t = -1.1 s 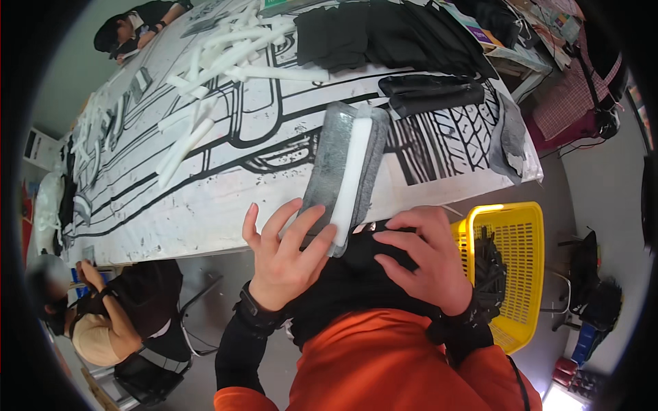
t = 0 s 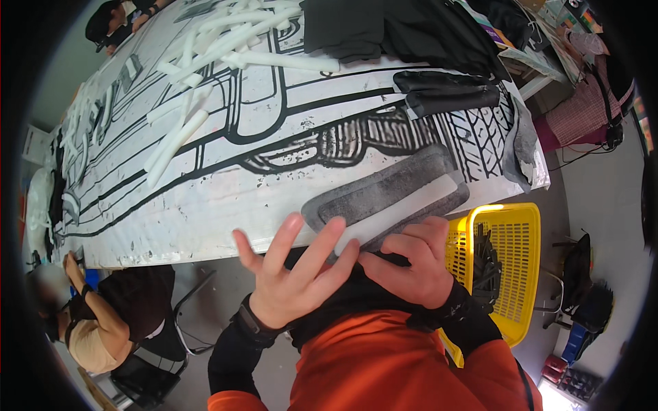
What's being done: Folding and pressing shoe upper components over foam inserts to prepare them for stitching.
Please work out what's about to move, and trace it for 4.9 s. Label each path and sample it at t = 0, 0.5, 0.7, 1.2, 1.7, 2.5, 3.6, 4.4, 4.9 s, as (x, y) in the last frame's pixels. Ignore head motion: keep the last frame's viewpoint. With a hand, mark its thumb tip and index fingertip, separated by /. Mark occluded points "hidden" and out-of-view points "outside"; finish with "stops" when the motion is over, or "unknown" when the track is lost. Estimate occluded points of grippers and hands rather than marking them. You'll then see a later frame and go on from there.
black and grey shoe upper piece: (386, 203) (393, 200) (389, 196) (397, 188) (381, 194) (366, 206) (362, 209) (360, 218) (360, 215)
white foam strip: (396, 213) (402, 209) (399, 205) (403, 193) (387, 205) (376, 218) hidden hidden hidden
left hand: (335, 253)/(348, 248) (329, 255)/(344, 241) (340, 250)/(348, 241) (333, 253)/(351, 237) (316, 247)/(330, 234) (338, 264)/(350, 236) (346, 238)/(353, 218) (359, 251)/(364, 235) (364, 254)/(365, 226)
right hand: (377, 259)/(368, 258) (373, 267)/(369, 265) (374, 267)/(378, 257) (372, 261)/(369, 261) (404, 269)/(413, 255) (414, 243)/(403, 221) (404, 213)/(420, 196) (402, 217)/(419, 199) (402, 213)/(421, 193)

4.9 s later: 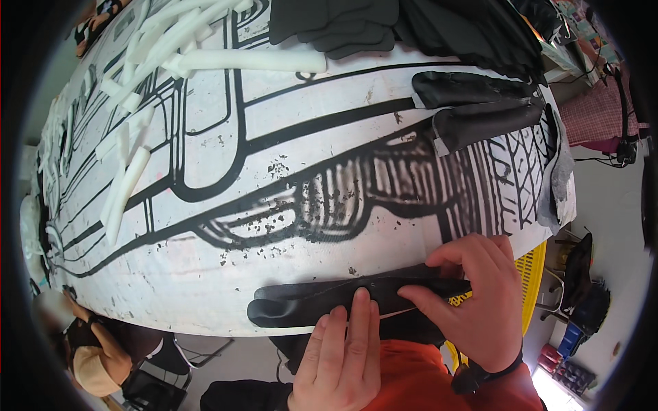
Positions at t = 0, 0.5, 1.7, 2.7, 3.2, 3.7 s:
black and grey shoe upper piece: (358, 294) (356, 290) (449, 376) (460, 392) (464, 391) (487, 393)
left hand: (363, 341)/(364, 307) (362, 327)/(365, 304) (443, 394)/(434, 387) outside/(436, 410) (454, 410)/(450, 406) (477, 407)/(477, 401)
right hand: (412, 287)/(440, 268) (413, 282)/(440, 261) (448, 365)/(461, 347) (472, 368)/(495, 359) (473, 371)/(494, 361) (488, 382)/(507, 373)

